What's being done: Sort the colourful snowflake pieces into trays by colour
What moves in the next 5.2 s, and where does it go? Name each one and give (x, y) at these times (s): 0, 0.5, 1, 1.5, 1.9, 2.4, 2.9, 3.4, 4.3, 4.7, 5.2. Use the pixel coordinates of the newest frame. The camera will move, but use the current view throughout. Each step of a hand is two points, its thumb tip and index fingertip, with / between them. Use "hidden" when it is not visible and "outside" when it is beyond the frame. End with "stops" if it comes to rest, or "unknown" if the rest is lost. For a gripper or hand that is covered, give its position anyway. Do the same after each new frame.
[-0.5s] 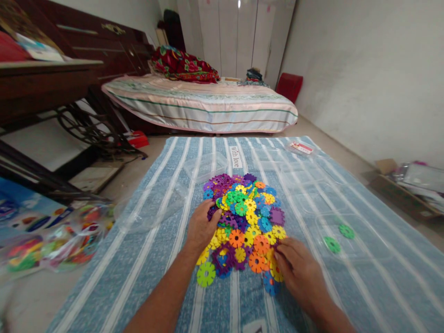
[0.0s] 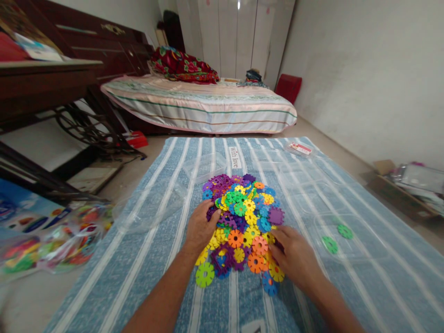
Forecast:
yellow snowflake piece: hidden (266, 238) (266, 239) (315, 199) stops
yellow snowflake piece: hidden hidden hidden hidden (267, 238) (284, 217) (319, 203) stops
orange snowflake piece: (259, 245) (259, 245) (259, 245) (259, 245) (259, 245) (259, 245) (259, 245) (259, 245) (255, 259) (255, 261) (265, 155)
right hand: (274, 243)/(268, 235) (273, 245)/(264, 245) (274, 239)/(267, 246) (294, 214)/(289, 213) (269, 244)/(267, 245) (293, 219)/(288, 220) (279, 243)/(275, 243) (275, 255)/(269, 254) (259, 261)/(255, 246) (261, 254)/(257, 261) (268, 154)/(268, 153)

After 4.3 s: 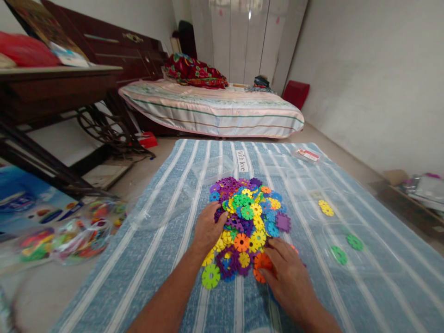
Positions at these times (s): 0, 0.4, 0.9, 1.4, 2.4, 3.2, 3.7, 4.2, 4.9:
orange snowflake piece: (263, 263) (263, 264) (274, 160) (273, 167) stops
orange snowflake piece: (291, 251) (291, 251) (291, 251) (291, 251) (287, 257) (280, 213) (267, 162) stops
right hand: (265, 265)/(261, 250) (268, 258)/(263, 265) (277, 159)/(277, 158) (275, 205)/(272, 209) (293, 254)/(291, 258) (281, 206)/(286, 214) (282, 190)/(280, 190) (280, 222)/(281, 225) (276, 219)/(276, 214)

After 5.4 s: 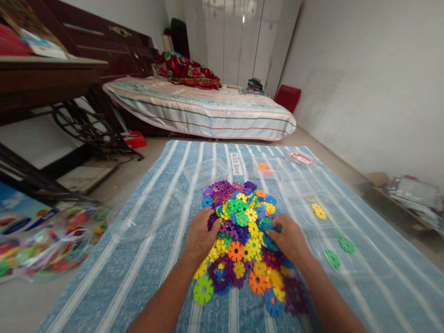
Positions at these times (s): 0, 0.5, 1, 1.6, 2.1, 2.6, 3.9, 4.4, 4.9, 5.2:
blue snowflake piece: hidden (273, 225) (277, 214) (304, 188) stops
blue snowflake piece: hidden hidden hidden hidden hidden hidden (276, 215) (299, 184) stops
blue snowflake piece: hidden hidden hidden hidden hidden hidden (272, 241) (270, 239) (272, 232) (299, 186)
right hand: (270, 230)/(273, 229) (268, 228)/(272, 236) (277, 216)/(278, 222) (284, 203)/(285, 199) (307, 201)/(296, 192) (300, 201)/(292, 196) (289, 211)/(289, 213) (273, 246)/(268, 243) (277, 227)/(275, 232) (305, 190)/(302, 184)

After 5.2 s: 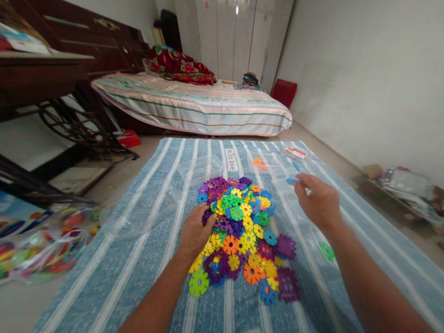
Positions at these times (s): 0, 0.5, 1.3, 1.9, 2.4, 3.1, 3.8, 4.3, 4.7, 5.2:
solid purple square piece: (286, 247) (284, 242) (328, 172) (320, 188) stops
purple square frame piece: (288, 284) (288, 284) (288, 284) (288, 284) (288, 284) (283, 283) (337, 186) (326, 192) stops
right hand: (296, 184)/(294, 178) (288, 252)/(279, 251) (331, 175)/(332, 174) (334, 201)/(331, 202) (336, 203)/(331, 197) (291, 287)/(279, 277) (345, 183)/(347, 181) (288, 228)/(284, 231) (278, 244)/(274, 248) (273, 238)/(271, 247)

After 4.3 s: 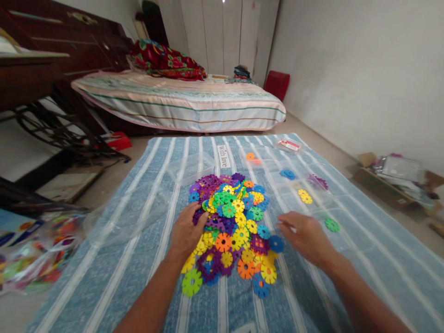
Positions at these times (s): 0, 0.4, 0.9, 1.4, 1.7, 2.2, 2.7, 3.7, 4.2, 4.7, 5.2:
turquoise snowflake piece: hidden hidden hidden (259, 208) (220, 175) (219, 163) stops
clear plastic tray: hidden hidden hidden (193, 169) (193, 169) (183, 174) (206, 167) (213, 164) stops
blue snowflake piece: (276, 243) (276, 243) (276, 243) (276, 243) (276, 243) (276, 243) (276, 243) (276, 245) (278, 247) (279, 249) (275, 222)
right hand: (280, 223)/(277, 226) (272, 239)/(269, 243) (266, 234)/(266, 242) (258, 211)/(259, 222) (222, 171)/(227, 182) (211, 174)/(206, 175) (223, 170)/(222, 168) (284, 250)/(277, 245) (288, 254)/(278, 247) (285, 249)/(284, 252) (281, 216)/(279, 220)

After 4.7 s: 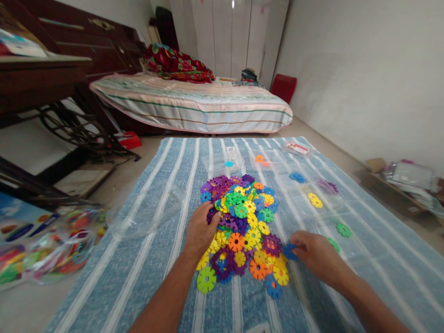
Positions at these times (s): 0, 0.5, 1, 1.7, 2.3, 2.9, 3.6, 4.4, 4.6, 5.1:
blue snowflake piece: (290, 251) (287, 223) (292, 177) stops
purple square frame piece: (271, 245) (271, 245) (271, 245) (271, 245) (270, 242) (339, 180) (333, 186) stops
yellow snowflake piece: (281, 260) (281, 260) (281, 260) (281, 260) (281, 260) (281, 260) (283, 253) (312, 196) stops
right hand: (297, 251)/(296, 254) (293, 217)/(291, 221) (303, 191)/(298, 192) (291, 267)/(285, 268) (276, 251)/(271, 251) (337, 183)/(340, 182) (288, 256)/(282, 253) (298, 238)/(293, 241) (287, 269)/(282, 263) (286, 278)/(287, 277)

